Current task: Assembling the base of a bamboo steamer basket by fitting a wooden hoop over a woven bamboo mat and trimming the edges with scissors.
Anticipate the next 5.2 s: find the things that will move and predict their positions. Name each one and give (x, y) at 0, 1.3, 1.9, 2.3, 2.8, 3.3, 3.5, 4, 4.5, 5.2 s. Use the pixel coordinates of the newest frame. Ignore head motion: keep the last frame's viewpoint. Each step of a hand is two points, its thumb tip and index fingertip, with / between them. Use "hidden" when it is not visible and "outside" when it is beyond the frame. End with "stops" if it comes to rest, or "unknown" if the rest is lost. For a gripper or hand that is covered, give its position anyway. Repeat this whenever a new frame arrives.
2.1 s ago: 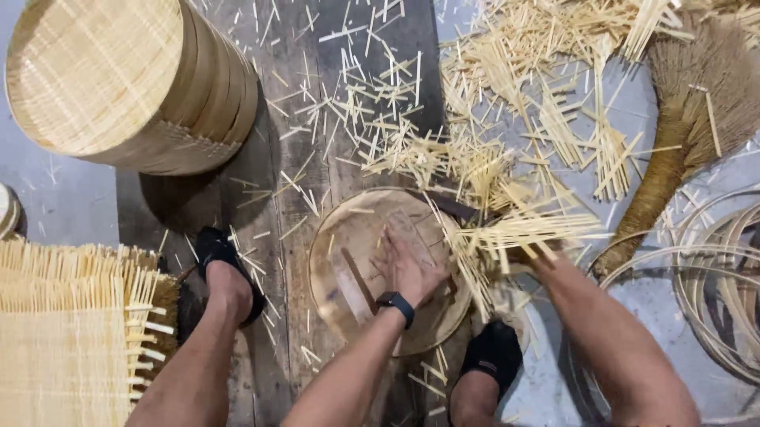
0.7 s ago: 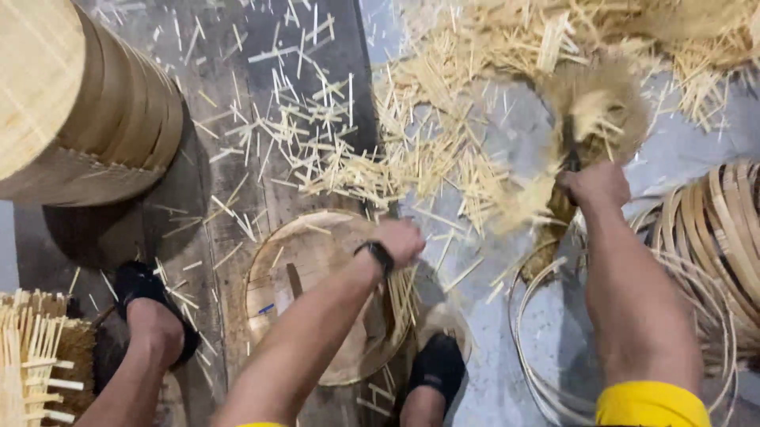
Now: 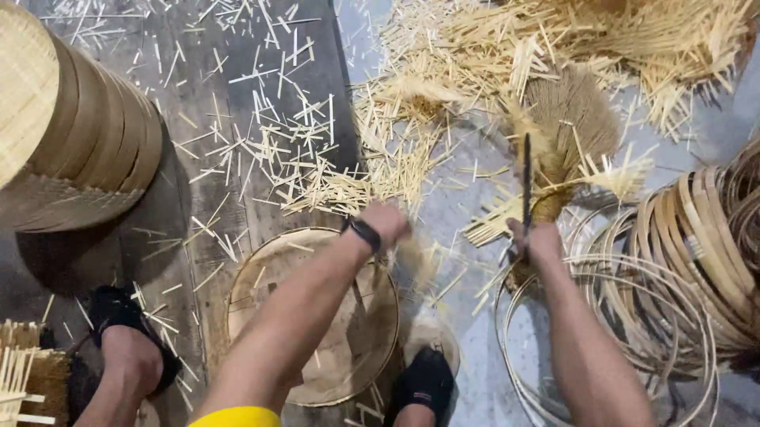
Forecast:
black scissors: (525, 208) (452, 236) stops
round wooden mold with two battens: (315, 318) (313, 306) (310, 301) (294, 316) (304, 288) (305, 272) (289, 279) (214, 385) (316, 318) (355, 269)
round woven bamboo tray: (315, 318) (313, 306) (309, 301) (293, 317) (302, 289) (304, 273) (286, 281) (157, 396) (175, 384) (185, 276)
bunch of bamboo mat trimmings: (528, 208) (497, 202) stops
left hand: (399, 218)/(399, 214) (256, 254)/(249, 258) (254, 310)/(249, 316) (252, 320)/(254, 332) (279, 317)/(287, 313) (305, 331)/(310, 321) (274, 325)/(276, 313) (274, 311)/(251, 262) (264, 264)/(268, 229) (27, 205)/(45, 255)
right hand: (508, 220)/(521, 233) (402, 305)/(402, 302) (406, 305)/(407, 305) (411, 296)/(410, 296) (402, 303)/(399, 300) (398, 307)/(398, 310) (390, 297)/(399, 283) (317, 285)/(322, 255) (378, 292)/(375, 261) (398, 286)/(371, 280)

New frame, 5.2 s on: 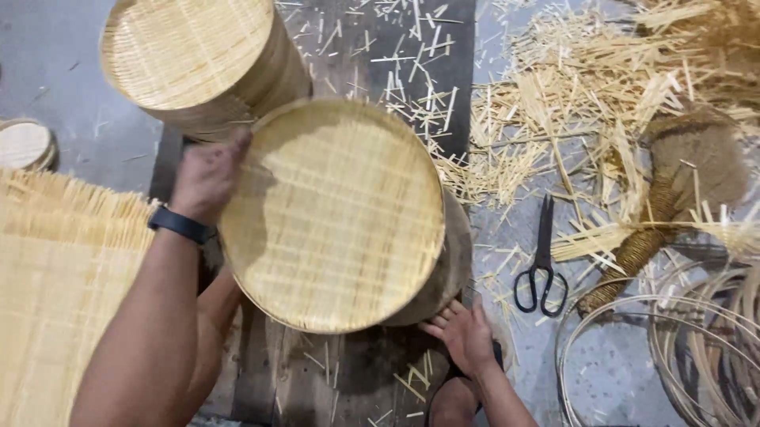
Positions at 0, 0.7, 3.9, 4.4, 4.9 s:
round wooden mold with two battens: (449, 261) hidden (386, 255) stops
round woven bamboo tray: (330, 216) (410, 253) (172, 37) stops
square woven bamboo mat: (59, 314) (59, 314) (26, 337) (2, 330) outside
left hand: (250, 134)/(240, 173) (377, 241)/(366, 218) (135, 364)/(119, 350) (104, 371)/(107, 359) outside
right hand: (468, 299)/(441, 288) (486, 310)/(478, 298) unknown

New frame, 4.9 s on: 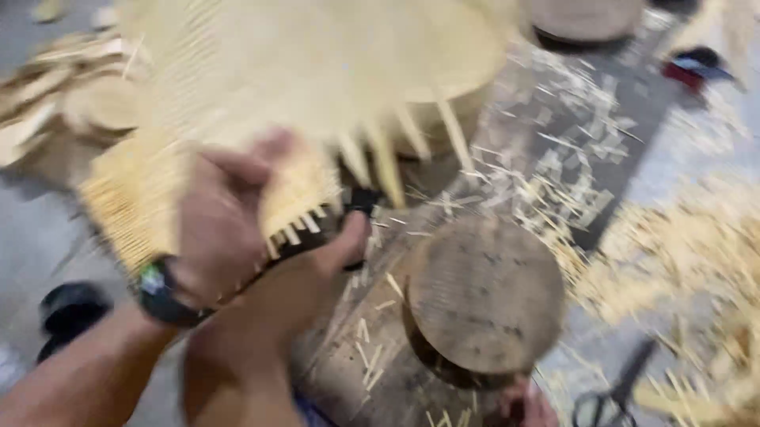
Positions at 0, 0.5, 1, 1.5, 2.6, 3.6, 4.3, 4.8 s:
square woven bamboo mat: (315, 65) (493, 301) (493, 302) (498, 284) (520, 299) stops
thin bamboo hoop: hidden hidden hidden hidden outside outside outside (558, 408)
left hand: (275, 175)/(261, 172) (455, 384)/(466, 357) (442, 295)/(429, 263) (451, 352)/(496, 327) (518, 331)/(530, 288) (512, 350)/(494, 377) (495, 314)/(485, 344) (479, 302)/(478, 325)

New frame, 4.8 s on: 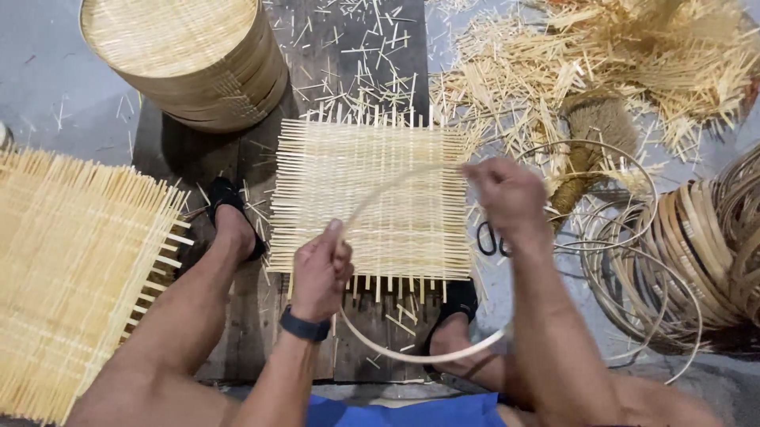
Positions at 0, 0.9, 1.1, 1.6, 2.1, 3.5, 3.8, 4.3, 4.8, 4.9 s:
thin bamboo hoop: (427, 263) (420, 272) (422, 272) (434, 283) (447, 302) (412, 262) (413, 231) (427, 266) (430, 224) (418, 218)
left hand: (333, 223)/(342, 242) (327, 174)/(342, 200) (342, 176)/(329, 207) (357, 193)/(344, 226) (380, 201)/(377, 236) (329, 166)/(325, 189) (321, 159)/(318, 186) (349, 169)/(341, 196) (303, 176)/(321, 198) (304, 183)/(314, 206)
right hand: (466, 168)/(481, 191) (512, 180)/(497, 172) (503, 173)/(488, 176) (471, 186)/(463, 177) (423, 195)/(463, 199) (517, 182)/(523, 217) (522, 182)/(511, 207) (525, 181)/(537, 207) (541, 168)/(535, 196) (528, 173)/(515, 196)

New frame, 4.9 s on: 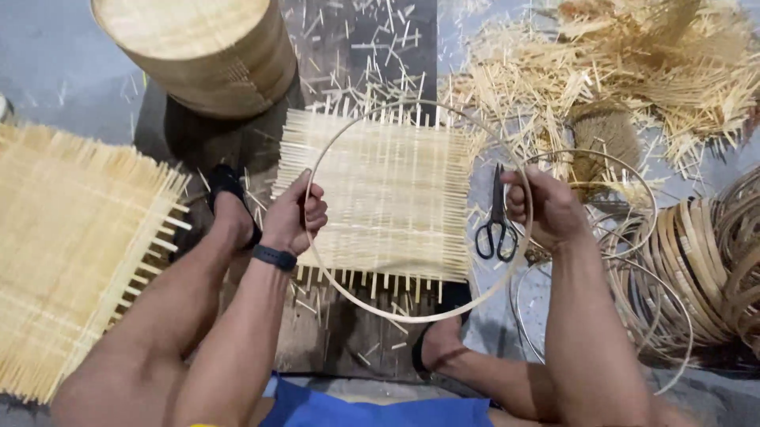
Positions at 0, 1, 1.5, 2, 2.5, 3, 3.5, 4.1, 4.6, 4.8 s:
thin bamboo hoop: (418, 211) (409, 196) (402, 198) (388, 178) (381, 178) (384, 215) (390, 248) (401, 226) (401, 257) (399, 251)
left hand: (306, 174)/(316, 197) (298, 191)/(311, 209) (287, 189)/(296, 213) (275, 191)/(287, 213) (271, 193)/(284, 208) (284, 204)/(294, 222) (295, 200)/(309, 213) (310, 190)/(320, 210) (304, 197)/(303, 219) (299, 196)/(296, 216)
right hand: (530, 167)/(517, 191) (529, 165)/(501, 176) (519, 172)/(505, 192) (506, 189)/(477, 202) (504, 195)/(479, 214) (487, 190)/(465, 203) (480, 195)/(478, 220) (492, 179)/(498, 203) (453, 191)/(442, 170) (461, 199)/(446, 186)

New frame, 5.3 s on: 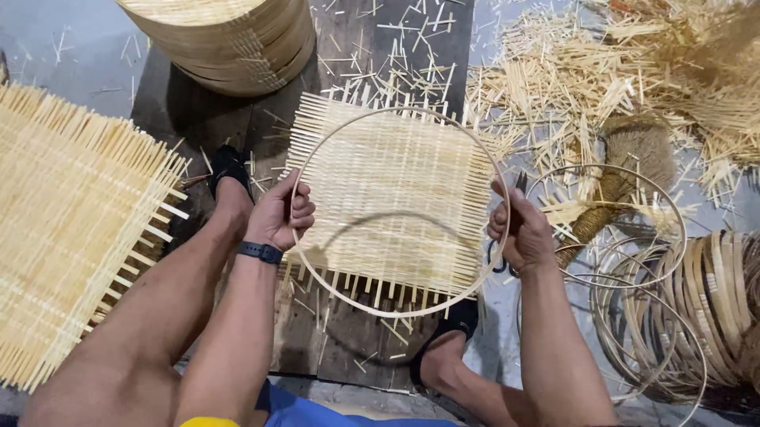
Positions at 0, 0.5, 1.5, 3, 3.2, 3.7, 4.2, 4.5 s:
square woven bamboo mat: (392, 196) (392, 196) (392, 196) (383, 180) (379, 159) (382, 156) (382, 169) (386, 163)
thin bamboo hoop: (399, 211) (393, 196) (391, 206) (382, 200) (382, 191) (384, 192) (379, 204) (382, 198)
left hand: (292, 170)/(302, 192) (303, 176)/(301, 176) (317, 192)/(312, 183) (320, 178)/(310, 162) (382, 134)/(380, 117) (388, 121)/(386, 118) (387, 129)/(377, 136) (392, 123)/(380, 134)
right hand: (519, 190)/(495, 186) (476, 210)/(481, 197) (462, 214)/(469, 210) (409, 229)/(430, 205) (341, 266)/(346, 226) (398, 163)/(396, 147) (418, 129)/(421, 138) (434, 144)/(430, 167)

